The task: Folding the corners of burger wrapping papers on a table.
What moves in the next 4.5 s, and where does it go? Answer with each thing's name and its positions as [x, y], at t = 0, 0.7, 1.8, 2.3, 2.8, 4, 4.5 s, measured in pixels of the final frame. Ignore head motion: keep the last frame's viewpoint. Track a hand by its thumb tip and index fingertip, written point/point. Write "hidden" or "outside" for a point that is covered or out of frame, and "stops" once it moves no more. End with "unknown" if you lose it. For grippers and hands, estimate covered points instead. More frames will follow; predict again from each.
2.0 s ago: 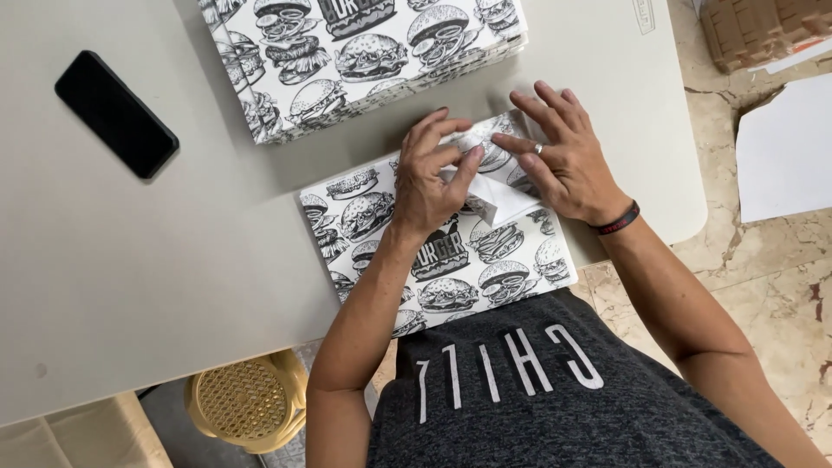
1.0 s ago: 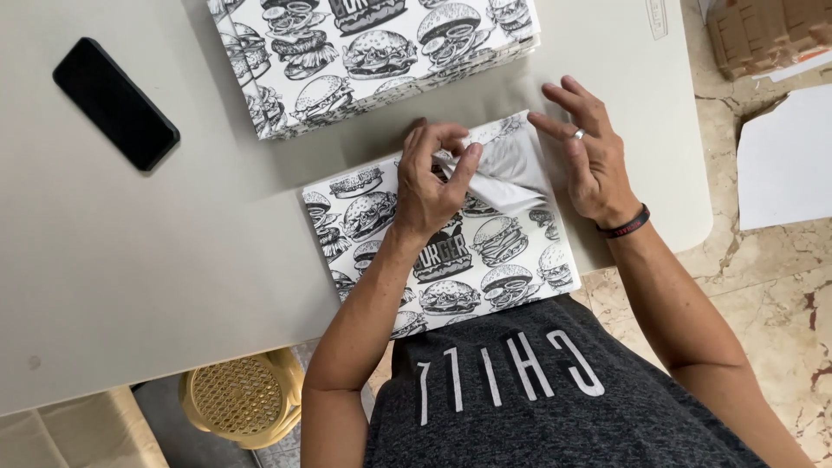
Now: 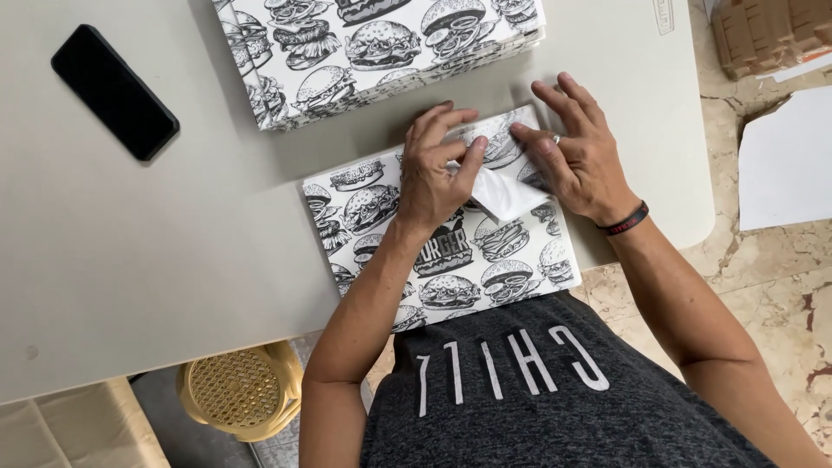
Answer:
left hand: [483, 144]/[477, 159] [484, 142]/[476, 155] [462, 167]/[464, 172] [466, 137]/[483, 147] [476, 145]/[479, 159] [479, 148]/[467, 165] [463, 140]/[469, 172]
right hand: [542, 144]/[513, 130] [543, 147]/[511, 138] [531, 135]/[530, 143] [529, 184]/[513, 192] [528, 157]/[502, 134] [571, 138]/[526, 128] [521, 116]/[523, 117]

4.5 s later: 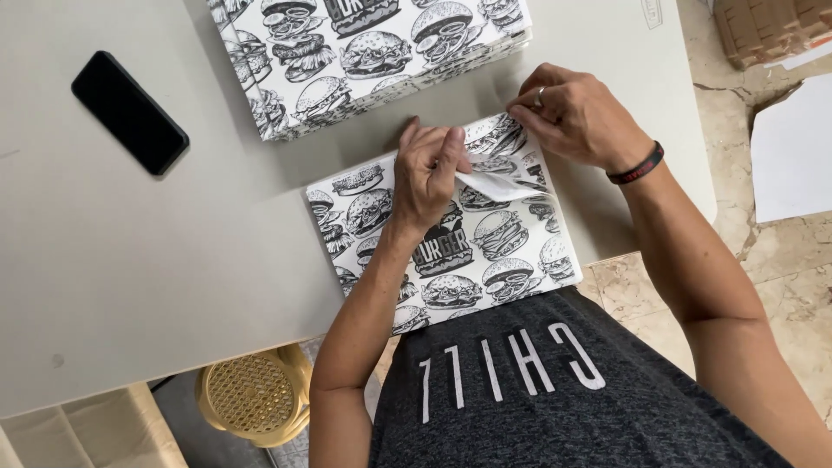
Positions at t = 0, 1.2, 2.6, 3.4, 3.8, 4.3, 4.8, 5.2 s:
left hand: [455, 141]/[464, 173] [476, 151]/[471, 166] [480, 153]/[468, 167] [474, 152]/[463, 156] [480, 145]/[463, 175] stops
right hand: [513, 116]/[515, 117] [555, 143]/[522, 122] [536, 149]/[507, 139] [552, 142]/[519, 129] [540, 138]/[514, 137] [561, 132]/[523, 126] [536, 145]/[511, 141] [550, 133]/[521, 131]

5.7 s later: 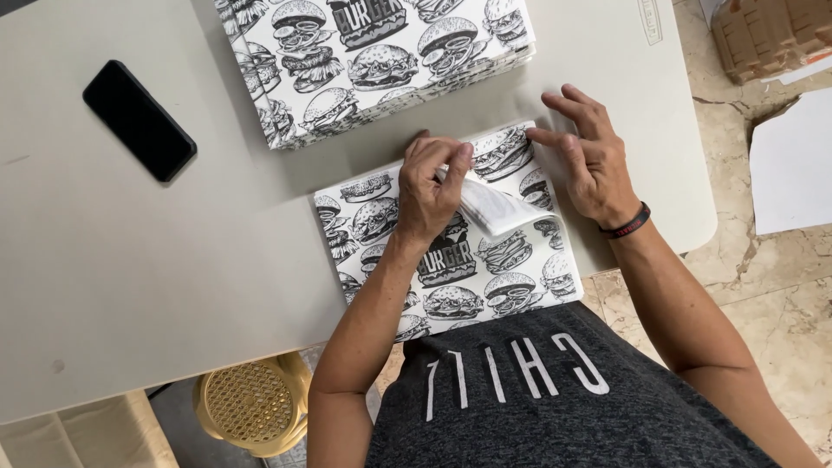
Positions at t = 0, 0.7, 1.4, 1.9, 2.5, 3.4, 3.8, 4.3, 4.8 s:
right hand: [563, 140]/[526, 134] [557, 147]/[525, 134] [557, 147]/[527, 138] [539, 156]/[513, 146] [540, 153]/[515, 142] [556, 150]/[526, 138] [547, 150]/[521, 143] [557, 146]/[526, 141] [557, 146]/[527, 138]

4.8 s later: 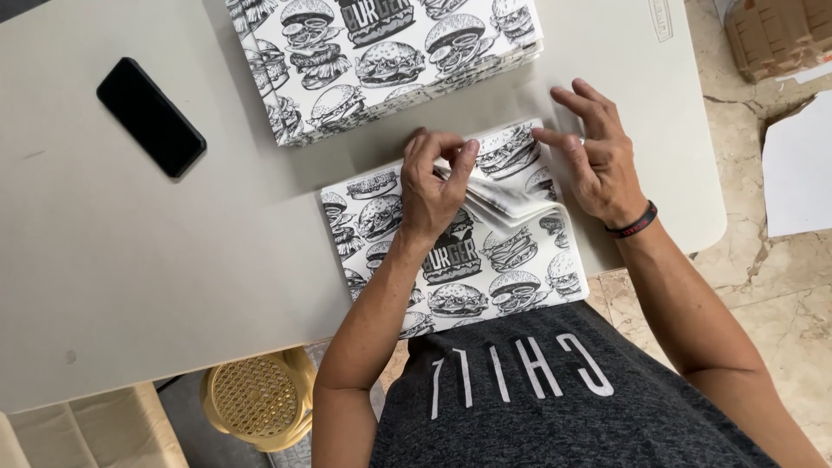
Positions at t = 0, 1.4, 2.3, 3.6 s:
left hand: [472, 151]/[461, 157] [476, 151]/[471, 167] [475, 150]/[466, 171] [463, 147]/[469, 178]
right hand: [563, 144]/[533, 137] [544, 151]/[521, 142] [557, 149]/[531, 126] [556, 148]/[529, 130]

